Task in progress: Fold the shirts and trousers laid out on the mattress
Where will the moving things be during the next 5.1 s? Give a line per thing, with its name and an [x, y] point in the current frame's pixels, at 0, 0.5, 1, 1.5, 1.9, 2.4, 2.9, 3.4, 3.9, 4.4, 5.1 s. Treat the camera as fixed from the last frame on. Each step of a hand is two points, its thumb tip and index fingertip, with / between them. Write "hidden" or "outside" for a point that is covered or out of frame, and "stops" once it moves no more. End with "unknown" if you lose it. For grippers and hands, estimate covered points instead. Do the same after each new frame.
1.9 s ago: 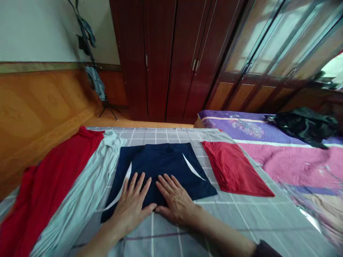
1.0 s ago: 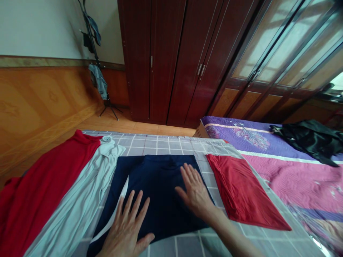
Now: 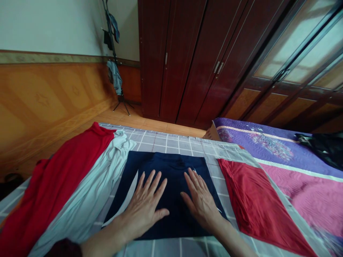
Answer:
navy shirt with white stripes: [168, 191] [168, 191] [168, 191] [168, 193] [169, 193] [168, 192] [168, 193] [150, 199] [136, 200] [143, 194] [182, 202]
left hand: [166, 210]/[169, 180] [160, 180]/[157, 162] [142, 206]/[145, 182] [212, 254]/[209, 225] [215, 236]/[213, 228] [210, 223]/[209, 222] [219, 227]/[220, 222] [154, 207]/[153, 206] [104, 233]/[104, 214] [109, 222]/[113, 206] [149, 191]/[152, 187]
right hand: [183, 192]/[183, 174] [193, 175]/[197, 164] [210, 202]/[216, 205] [202, 172]/[203, 174] [194, 167]/[198, 170] [201, 173]/[205, 179] [199, 160]/[202, 166] [168, 145]/[169, 148] [144, 157]/[144, 153] [159, 208]/[164, 183] [209, 204]/[204, 196]

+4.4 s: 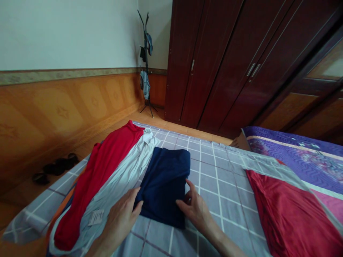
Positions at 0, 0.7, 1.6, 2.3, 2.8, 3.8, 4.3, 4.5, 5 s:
navy shirt with white stripes: [166, 184] [203, 200] [201, 196] [202, 196] [204, 196] stops
left hand: [138, 199]/[141, 188] [172, 182]/[174, 180] [162, 171]/[160, 174] [175, 162]/[173, 158] [180, 160]/[182, 157] unknown
right hand: [179, 201]/[185, 180] [232, 211]/[227, 202] [234, 253]/[224, 242] [226, 254]/[219, 244] [224, 250]/[220, 240] [204, 224]/[212, 195] [204, 227]/[216, 195] [207, 220]/[219, 193] [198, 222]/[207, 188]

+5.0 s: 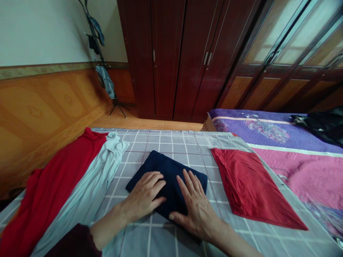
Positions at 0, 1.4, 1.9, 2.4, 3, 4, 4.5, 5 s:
navy shirt with white stripes: [170, 189] [170, 189] [172, 191] [171, 192] [177, 197] [298, 195] [274, 193] [275, 195]
left hand: [164, 199]/[168, 185] [163, 187]/[159, 158] [151, 175]/[146, 159] [149, 165]/[144, 165] [153, 169]/[146, 171] [247, 141]/[251, 140] [239, 151]/[236, 148] [230, 145]/[226, 141]
right hand: [171, 215]/[177, 179] [186, 205]/[199, 176] [195, 225]/[205, 191] [204, 196]/[204, 200] [198, 196]/[200, 201] [320, 222]/[298, 205] [279, 215]/[282, 225] [274, 212]/[279, 223]

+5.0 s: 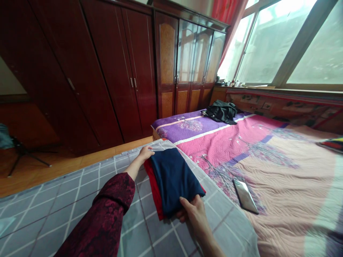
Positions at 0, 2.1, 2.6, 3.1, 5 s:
navy shirt with white stripes: [175, 180] hidden hidden hidden [135, 163]
left hand: [156, 150]/[154, 148] outside outside outside outside

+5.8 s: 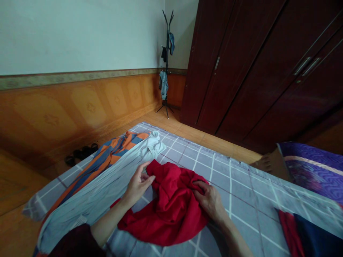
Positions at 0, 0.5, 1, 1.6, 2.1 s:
red T-shirt with printed graphic: [171, 203] [175, 194] [173, 197] [162, 199] [162, 212]
left hand: [155, 177]/[152, 165] [129, 160]/[128, 161] [144, 177]/[143, 172] [125, 172]/[125, 171] [133, 168]/[133, 158]
right hand: [194, 189]/[190, 185] [223, 180]/[225, 178] [227, 176]/[231, 170] [203, 207]/[200, 206] [164, 243]/[161, 236]

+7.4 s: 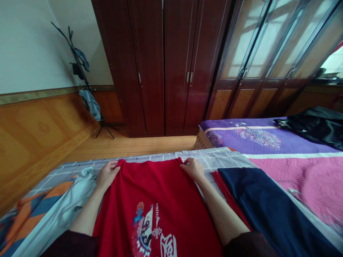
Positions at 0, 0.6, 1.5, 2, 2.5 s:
red T-shirt with printed graphic: [155, 221] [158, 217] [163, 220] [163, 219] [160, 225]
left hand: [120, 167]/[118, 163] [118, 165]/[117, 162] [118, 168]/[125, 157] [120, 169]/[123, 159] [90, 242]/[85, 245]
right hand: [182, 165]/[184, 165] [197, 156]/[196, 157] [195, 153]/[196, 157] [193, 158]/[194, 159] [192, 158]/[194, 158]

